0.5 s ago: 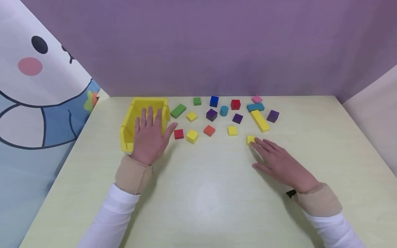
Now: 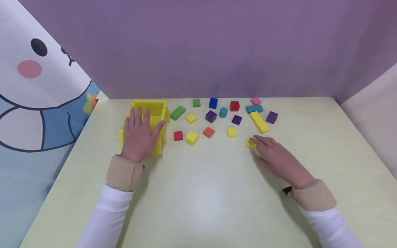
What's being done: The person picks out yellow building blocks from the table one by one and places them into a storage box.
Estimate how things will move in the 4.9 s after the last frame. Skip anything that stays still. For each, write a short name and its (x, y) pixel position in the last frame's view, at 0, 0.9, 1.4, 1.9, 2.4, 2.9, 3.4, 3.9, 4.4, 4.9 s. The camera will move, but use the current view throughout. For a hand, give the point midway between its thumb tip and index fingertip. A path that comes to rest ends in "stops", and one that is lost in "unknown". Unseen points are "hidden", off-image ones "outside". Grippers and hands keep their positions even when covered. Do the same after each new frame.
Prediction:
flat yellow square block: (251, 143) (249, 145) (247, 143) (237, 140) (222, 140) (202, 138) (179, 134) (158, 133) (146, 135) hidden
left hand: (154, 116) (134, 118) (128, 119) (127, 123) stops
right hand: (252, 151) (248, 149) (245, 147) (234, 144) (218, 143) (200, 142) (177, 138) (155, 136) (142, 138) (143, 141)

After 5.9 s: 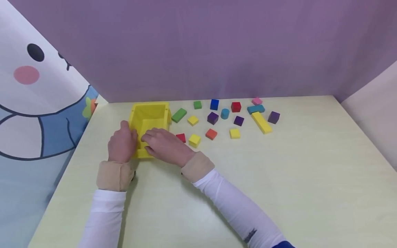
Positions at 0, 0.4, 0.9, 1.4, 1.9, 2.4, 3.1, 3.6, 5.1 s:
yellow cube block: (195, 141) (195, 141) (195, 141) (195, 141) (195, 141) (195, 138) (189, 131) (179, 124) (150, 128)
right hand: (143, 146) (148, 139) (167, 133) (186, 134) (191, 138) (191, 139) (184, 133) (175, 125) (147, 130)

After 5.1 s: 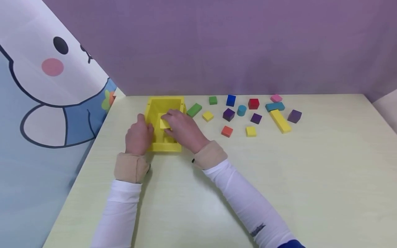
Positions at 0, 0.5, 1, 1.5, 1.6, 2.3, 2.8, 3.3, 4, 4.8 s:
yellow cube block: (165, 123) (162, 129) stops
right hand: (162, 125) (161, 134) (161, 132) (162, 133) (162, 133) (158, 131) (162, 125) (169, 120) (188, 112) (205, 117)

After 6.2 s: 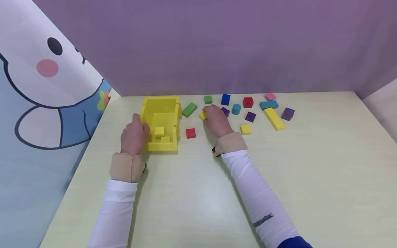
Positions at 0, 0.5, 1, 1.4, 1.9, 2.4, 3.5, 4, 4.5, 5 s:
flat yellow square block: (203, 116) (203, 115) (202, 114) (200, 112) (193, 109) (186, 109) (166, 123) (166, 127) (167, 130) hidden
right hand: (203, 116) (201, 115) (200, 114) (196, 113) (190, 111) (182, 110) (165, 125) (163, 128) (163, 132) (166, 135)

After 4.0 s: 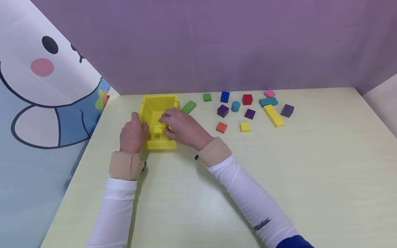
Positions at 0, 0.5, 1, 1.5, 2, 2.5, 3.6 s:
right hand: (161, 126) (162, 130) (164, 133) (162, 133) (163, 132) (163, 129) (207, 121)

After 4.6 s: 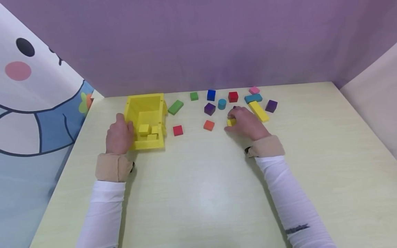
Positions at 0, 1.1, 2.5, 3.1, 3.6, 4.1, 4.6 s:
flat yellow square block: (231, 122) (231, 119) (214, 116) (193, 117) (177, 119) (164, 119) (154, 124)
right hand: (225, 124) (225, 122) (208, 120) (188, 121) (172, 123) (159, 124) (149, 129)

